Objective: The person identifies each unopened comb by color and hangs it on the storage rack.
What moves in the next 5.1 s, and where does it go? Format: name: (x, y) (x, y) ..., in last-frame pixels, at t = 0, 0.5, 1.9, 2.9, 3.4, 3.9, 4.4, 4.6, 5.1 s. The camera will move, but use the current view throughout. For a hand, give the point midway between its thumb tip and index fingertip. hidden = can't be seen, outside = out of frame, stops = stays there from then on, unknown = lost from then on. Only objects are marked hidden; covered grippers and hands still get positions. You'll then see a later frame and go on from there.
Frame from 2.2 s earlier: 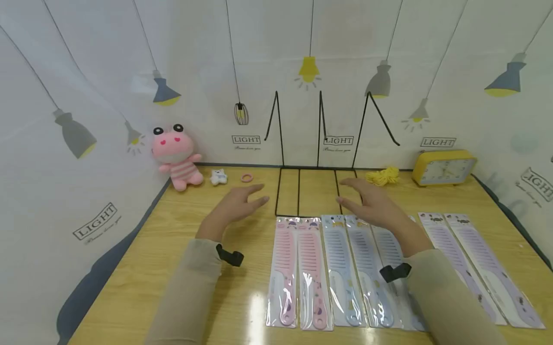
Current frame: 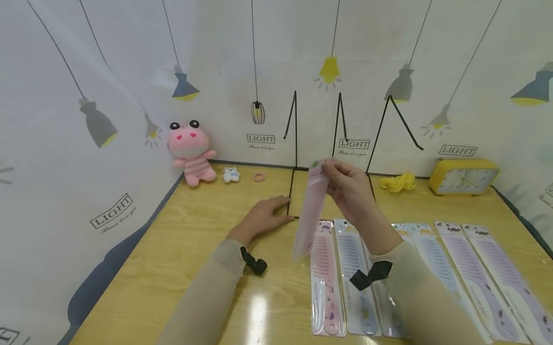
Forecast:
packaged pink comb: (311, 209) (308, 185) (298, 145) (291, 141) stops
right hand: (321, 165) (292, 146) (294, 108) (304, 119) (305, 135) (316, 163) (320, 202) (321, 214) (320, 226)

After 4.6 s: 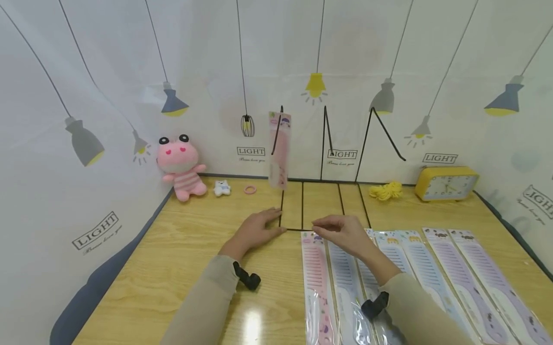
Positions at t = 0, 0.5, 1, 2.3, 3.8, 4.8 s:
packaged pink comb: (317, 287) (314, 288) (311, 293) (309, 282) (311, 276) (312, 273)
right hand: (312, 223) (312, 236) (310, 244) (312, 237) (315, 229) (317, 224)

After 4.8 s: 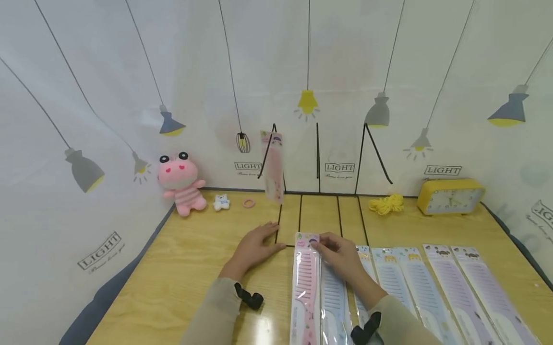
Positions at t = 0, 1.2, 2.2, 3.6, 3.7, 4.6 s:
packaged pink comb: (306, 290) (309, 287) (298, 231) (287, 207) (288, 206) (283, 183)
right hand: (311, 239) (318, 230) (296, 199) (268, 171) (269, 170) (274, 149)

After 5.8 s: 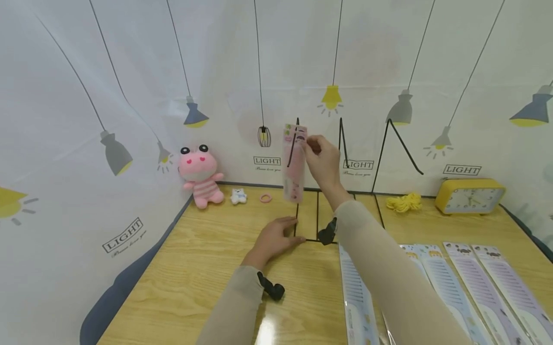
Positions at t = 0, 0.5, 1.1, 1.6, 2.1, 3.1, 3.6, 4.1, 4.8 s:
right hand: (303, 144) (315, 166) (335, 194) (346, 222) (357, 243) (350, 253) (349, 253) (349, 251) (354, 251)

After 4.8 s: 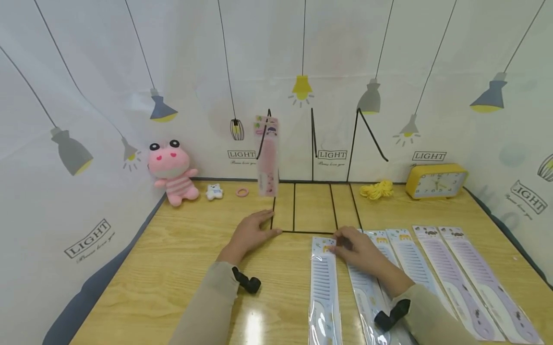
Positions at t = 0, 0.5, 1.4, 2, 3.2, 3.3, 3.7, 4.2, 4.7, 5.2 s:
packaged blue comb: (324, 293) (328, 284) (319, 198) (322, 190) (319, 187) (317, 183) (311, 164) (310, 159) stops
right hand: (329, 240) (334, 231) (337, 166) (329, 158) (324, 154) (323, 151) (320, 131) (320, 127) (330, 142) (332, 163)

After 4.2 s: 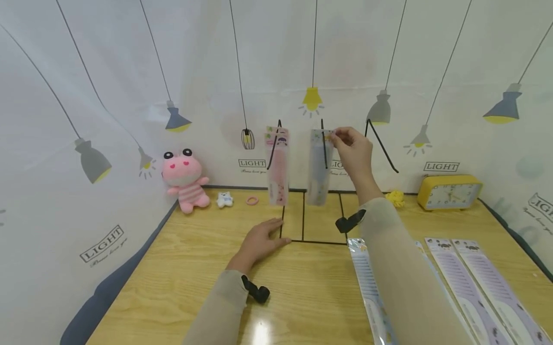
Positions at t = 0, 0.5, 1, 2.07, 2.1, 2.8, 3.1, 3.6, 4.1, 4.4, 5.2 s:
packaged blue comb: (370, 292) (370, 292) (370, 292) (370, 292) (370, 292) (376, 297) (379, 299) (375, 297) stops
right hand: (330, 137) (339, 152) (342, 172) (355, 222) (356, 224) (362, 237) stops

